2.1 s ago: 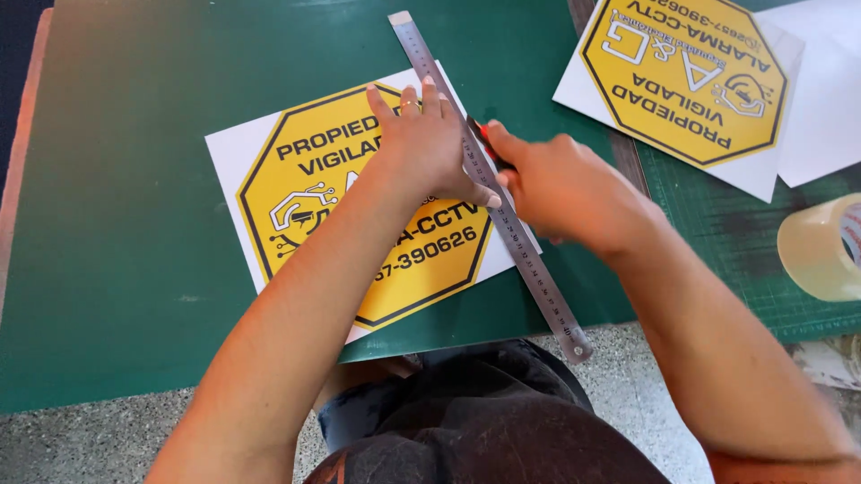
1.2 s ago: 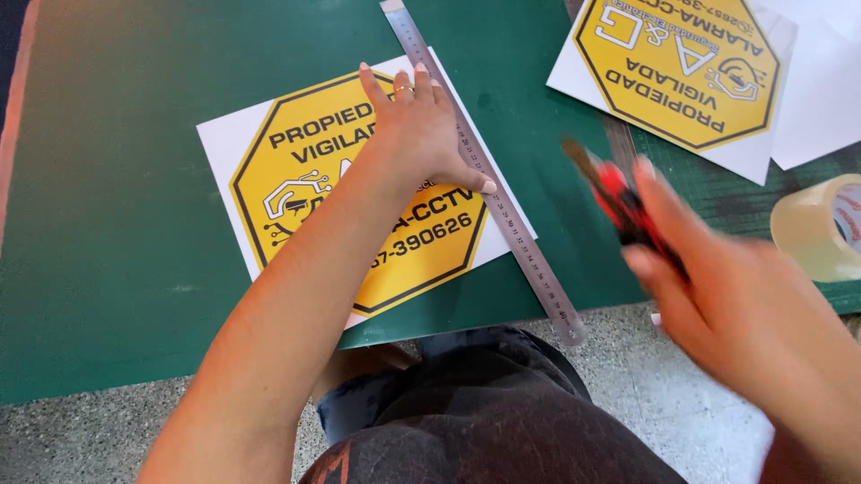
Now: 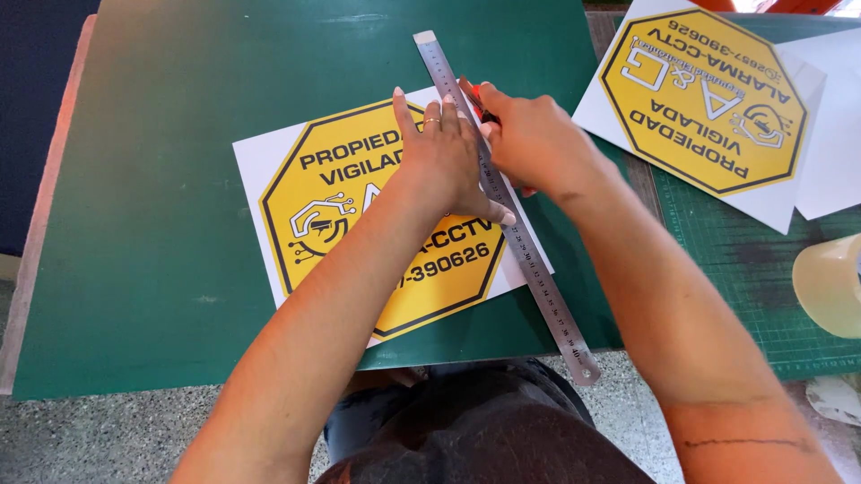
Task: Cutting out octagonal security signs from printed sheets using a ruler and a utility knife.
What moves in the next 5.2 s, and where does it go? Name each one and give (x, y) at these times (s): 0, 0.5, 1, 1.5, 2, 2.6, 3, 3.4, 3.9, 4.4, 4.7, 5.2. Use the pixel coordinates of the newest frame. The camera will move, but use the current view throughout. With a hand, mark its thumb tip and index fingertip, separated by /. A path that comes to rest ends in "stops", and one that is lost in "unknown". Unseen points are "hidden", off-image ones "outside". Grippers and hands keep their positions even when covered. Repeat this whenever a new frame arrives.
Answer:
red and black utility knife: (491, 129) (518, 178) (579, 300) (626, 342) (492, 122) (500, 145) (551, 240) (597, 334) (661, 252) (491, 126) (491, 126) (508, 149)
left hand: (518, 224)/(487, 116) (520, 222)/(471, 112) (524, 219)/(470, 116) (519, 225)/(466, 111) (517, 224)/(466, 122) (518, 227)/(484, 115) (519, 224)/(470, 112) (521, 224)/(470, 119) (518, 220)/(470, 113) stops
right hand: (493, 127)/(481, 102) (524, 177)/(503, 143) (593, 343)/(573, 269) (640, 385)/(613, 304) (493, 132)/(489, 91) (501, 140)/(486, 115) (554, 253)/(535, 202) (608, 375)/(587, 296) (655, 289)/(659, 193) (488, 134)/(488, 88) (488, 131)/(483, 88) (498, 148)/(488, 119)

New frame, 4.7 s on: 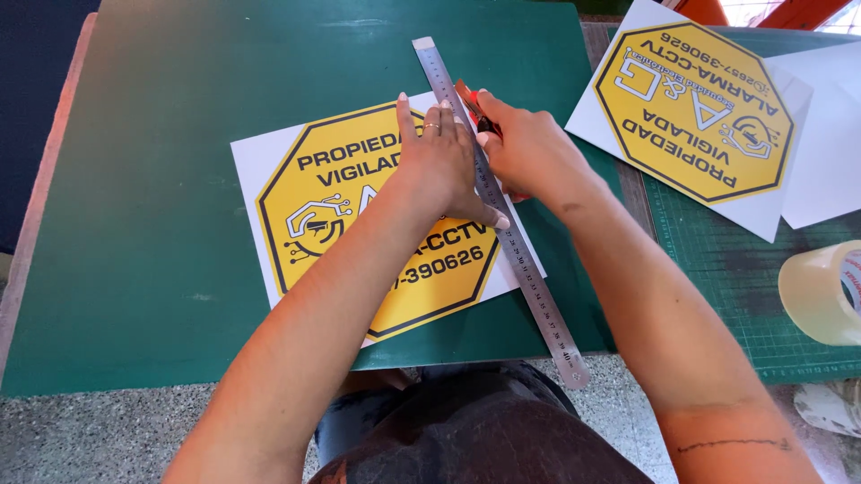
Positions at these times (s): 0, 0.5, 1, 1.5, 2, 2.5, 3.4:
red and black utility knife: (488, 132) (505, 155) (556, 275) (600, 349) (499, 146) (494, 133) (587, 343)
right hand: (485, 136)/(481, 94) (495, 153)/(485, 125) (564, 292)/(545, 232) (606, 389)/(583, 308) (498, 160)/(493, 116) (489, 131)/(471, 104) (600, 385)/(575, 298)

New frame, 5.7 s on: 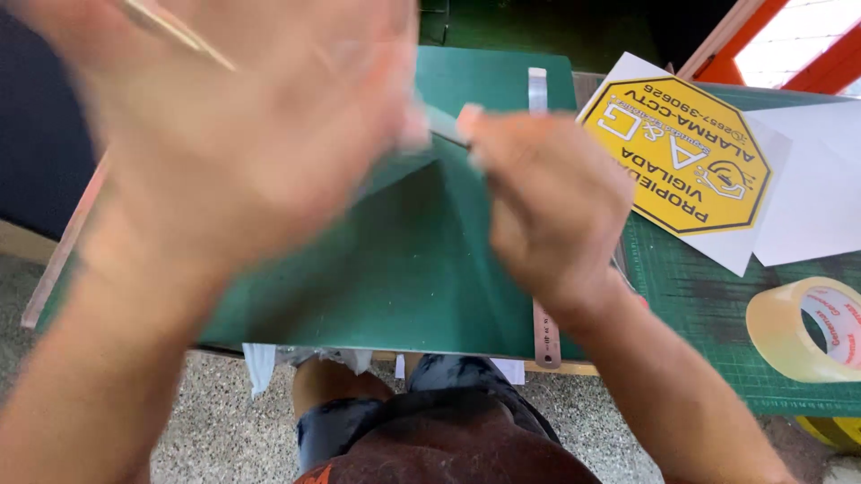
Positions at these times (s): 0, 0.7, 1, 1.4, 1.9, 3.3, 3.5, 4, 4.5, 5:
white sheet with yellow octagonal security sign: (330, 101) (379, 225) (379, 223) (379, 224) (371, 228) (387, 158) (387, 152) (392, 174) (358, 175) (364, 248)
left hand: (371, 121)/outside (381, 321)/(381, 319) (382, 324)/(383, 323) (381, 319)/(380, 319) (378, 342)/(373, 319) (310, 191)/(266, 209) (306, 210)/(250, 222) (303, 252)/(244, 263) (103, 159)/(157, 110) (382, 241)/(364, 185)
right hand: (511, 147)/(463, 129) (414, 314)/(405, 320) (415, 316)/(407, 323) (422, 312)/(409, 321) (468, 294)/(488, 244) (470, 179)/(503, 181) (481, 202)/(523, 197) (503, 234)/(550, 218) (507, 243)/(480, 225) (492, 279)/(486, 234)

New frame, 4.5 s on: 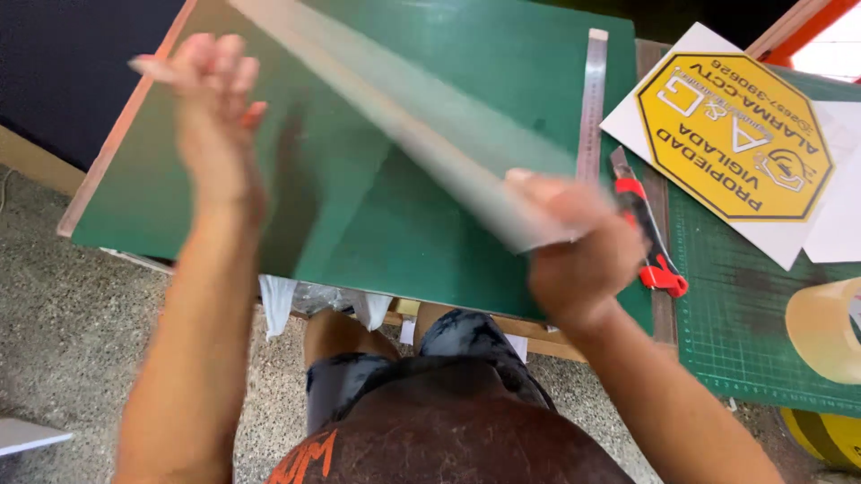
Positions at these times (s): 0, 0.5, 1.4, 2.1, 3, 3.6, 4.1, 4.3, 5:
white sheet with yellow octagonal security sign: (410, 121) (397, 205) stops
red and black utility knife: (643, 226) (643, 226) (520, 157) (511, 149) (495, 117) (497, 121) (503, 133) (513, 154) (556, 254)
left hand: (155, 73)/(205, 35) (417, 199)/(404, 140) (471, 197)/(449, 102) stops
right hand: (560, 207)/(529, 189) (529, 248)/(531, 200) (527, 183)/(520, 144) (517, 176)/(509, 140) (494, 143)/(489, 105) (496, 143)/(486, 105) (507, 162)/(497, 125) (518, 187)/(507, 147) (563, 304)/(553, 242)

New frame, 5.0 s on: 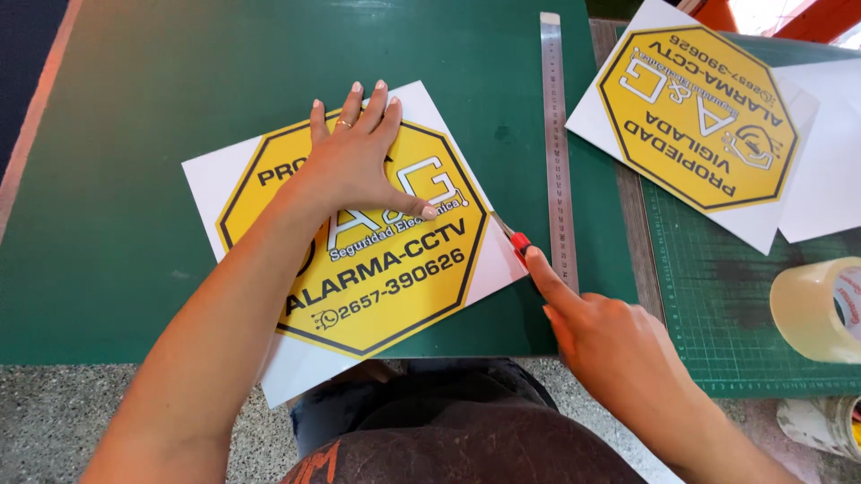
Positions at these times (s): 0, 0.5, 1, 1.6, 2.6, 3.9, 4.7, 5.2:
red and black utility knife: (541, 277) (568, 330) (646, 308) (507, 216) (503, 219) (524, 259) (609, 233) (475, 164)
right hand: (552, 319)/(533, 253) (584, 379)/(561, 308) (656, 361)/(668, 262) (522, 243)/(509, 195) (517, 248)/(496, 199) (532, 291)/(514, 223) (609, 280)/(614, 177) (475, 173)/(459, 129)

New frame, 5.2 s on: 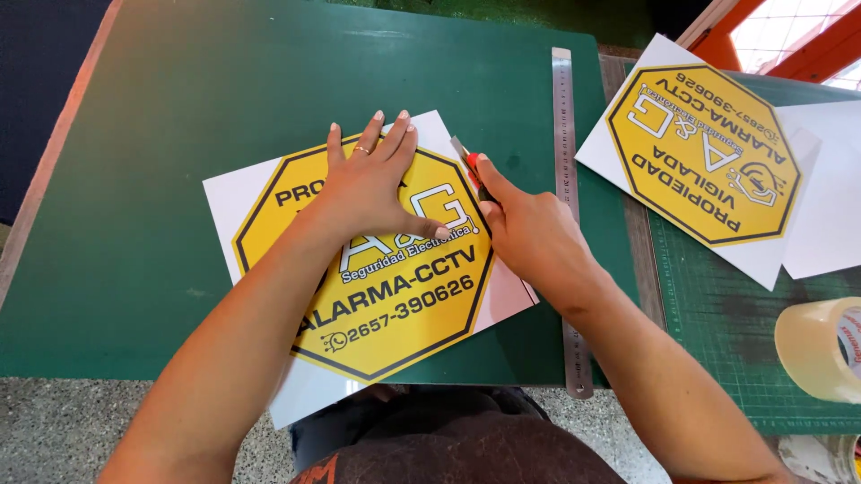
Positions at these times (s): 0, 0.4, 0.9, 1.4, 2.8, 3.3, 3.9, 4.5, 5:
red and black utility knife: (487, 192) (485, 193) (485, 192) (485, 195) (532, 288) (502, 191) (476, 177) (477, 176) (510, 229)
right hand: (486, 202)/(472, 158) (486, 206)/(474, 161) (485, 205)/(476, 161) (483, 208)/(469, 162) (543, 320)/(520, 251) (498, 212)/(489, 160) (470, 189)/(462, 143) (470, 186)/(459, 142) (509, 233)/(493, 184)

